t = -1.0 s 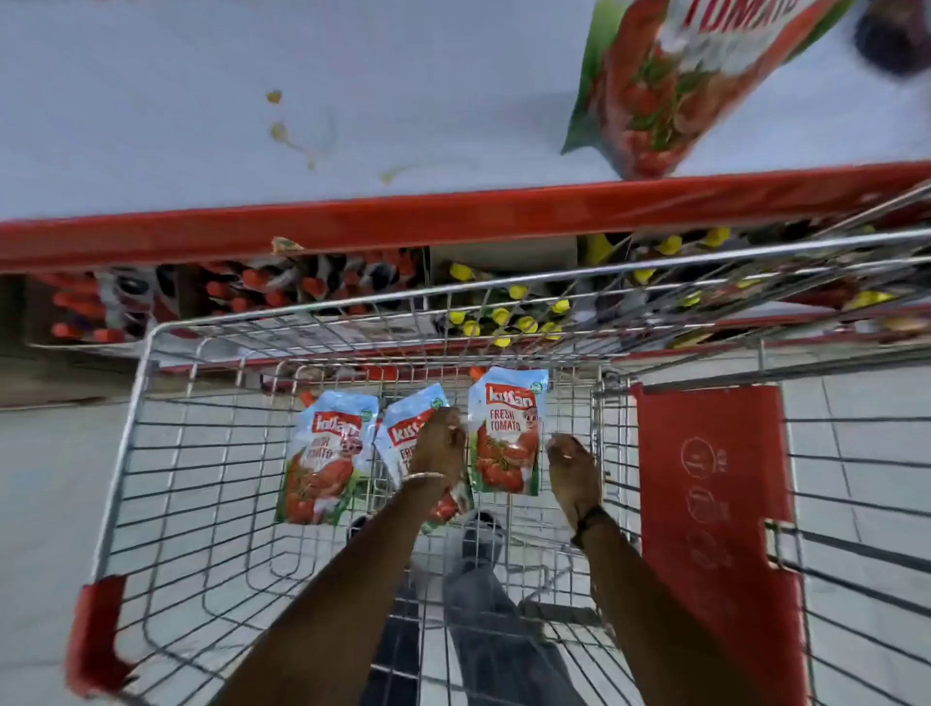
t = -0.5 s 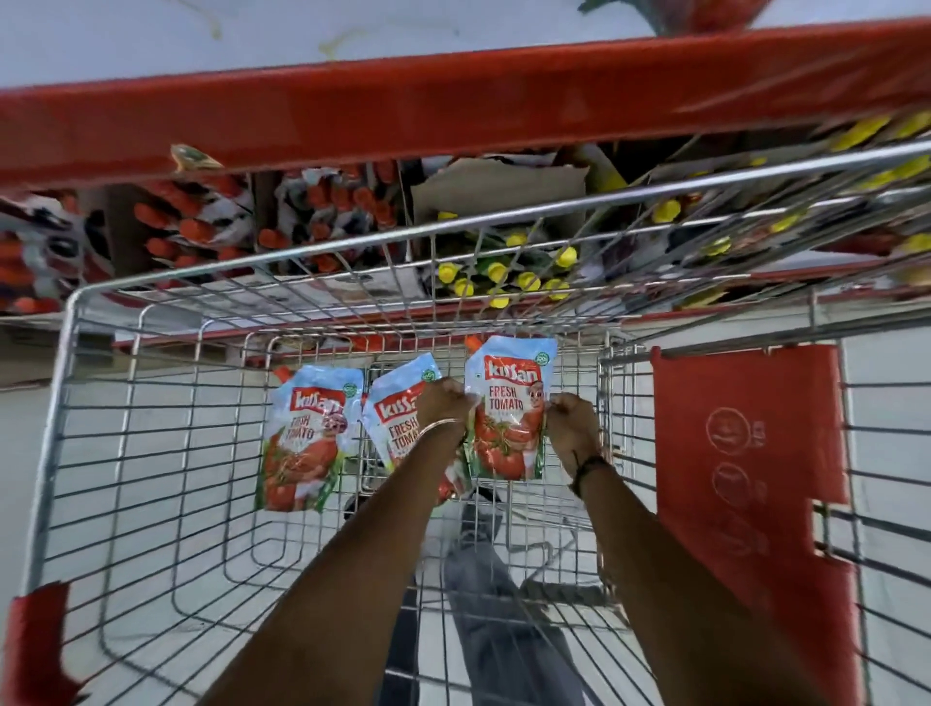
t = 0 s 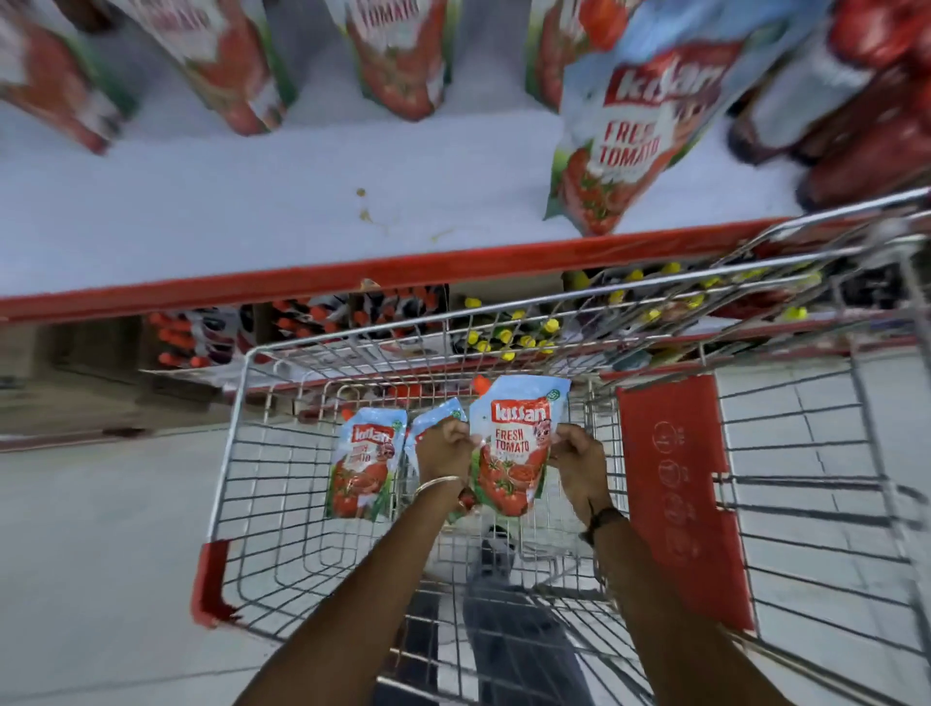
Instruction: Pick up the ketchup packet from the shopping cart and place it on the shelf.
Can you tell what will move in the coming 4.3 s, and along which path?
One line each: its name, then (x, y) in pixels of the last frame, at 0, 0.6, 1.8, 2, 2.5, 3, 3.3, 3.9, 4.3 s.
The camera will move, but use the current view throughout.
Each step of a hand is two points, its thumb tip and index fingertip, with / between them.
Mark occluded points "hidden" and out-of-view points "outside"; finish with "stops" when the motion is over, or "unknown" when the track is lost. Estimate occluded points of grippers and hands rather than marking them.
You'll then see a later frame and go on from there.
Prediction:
Kissan ketchup pouch: (515, 444) (467, 305) (447, 179) (462, 167) stops
Kissan ketchup pouch: (429, 429) (429, 429) (429, 429) (429, 429) (429, 429) (448, 459) (460, 472) (409, 470) (315, 354)
left hand: (472, 438)/(474, 441) (379, 315)/(365, 324) (313, 189)/(311, 172) (311, 281)/(311, 262) (403, 458)/(404, 461) (418, 472)/(415, 470) (436, 474)/(432, 471) (349, 475)/(343, 477) (174, 405)/(118, 418)
right hand: (569, 434)/(549, 447) (541, 300)/(518, 305) (493, 181)/(502, 155) (487, 291)/(497, 262) (482, 448)/(480, 451) (473, 441)/(471, 439) (487, 465)/(480, 460) (420, 483)/(433, 475) (333, 367)/(311, 378)

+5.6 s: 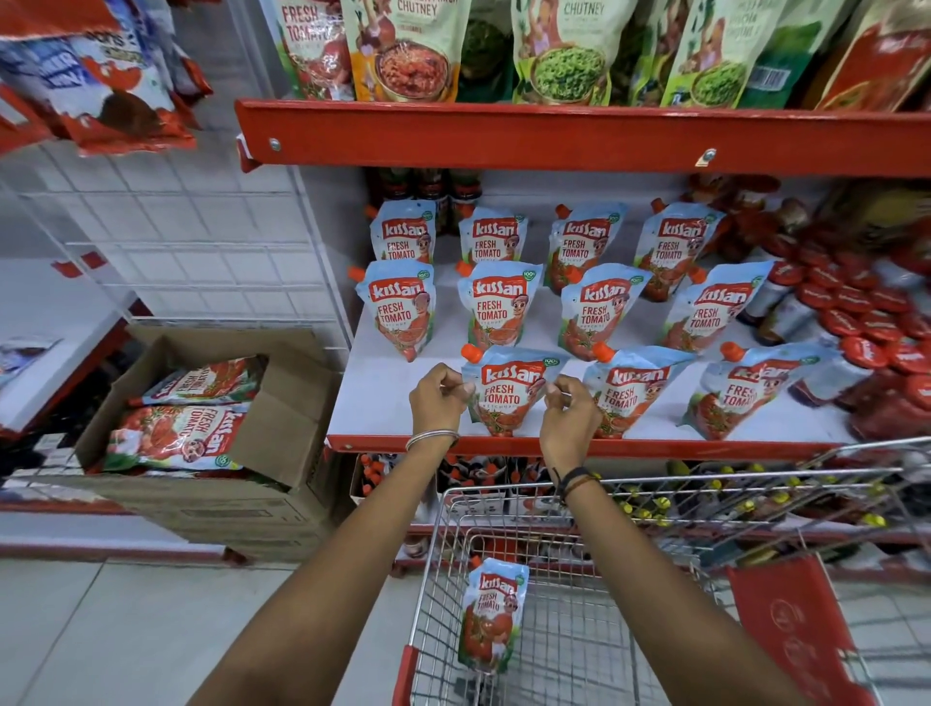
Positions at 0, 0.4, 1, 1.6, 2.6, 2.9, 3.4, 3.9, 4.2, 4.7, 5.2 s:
Kissan ketchup pouch: (492, 614) (492, 614) (492, 614) (500, 593) (521, 613) (522, 593) (467, 520) (381, 378) (382, 376) (391, 385) (394, 380)
left hand: (464, 388)/(457, 391) (454, 409)/(451, 401) unknown
right hand: (556, 390)/(549, 386) (548, 430)/(551, 418) (533, 619)/(523, 615) (532, 629)/(529, 622) (548, 614)/(547, 602) (557, 587)/(552, 586) (513, 504)/(504, 499) (437, 373)/(424, 370) (436, 372)/(424, 364) (443, 379)/(432, 380) (415, 404)/(444, 379)

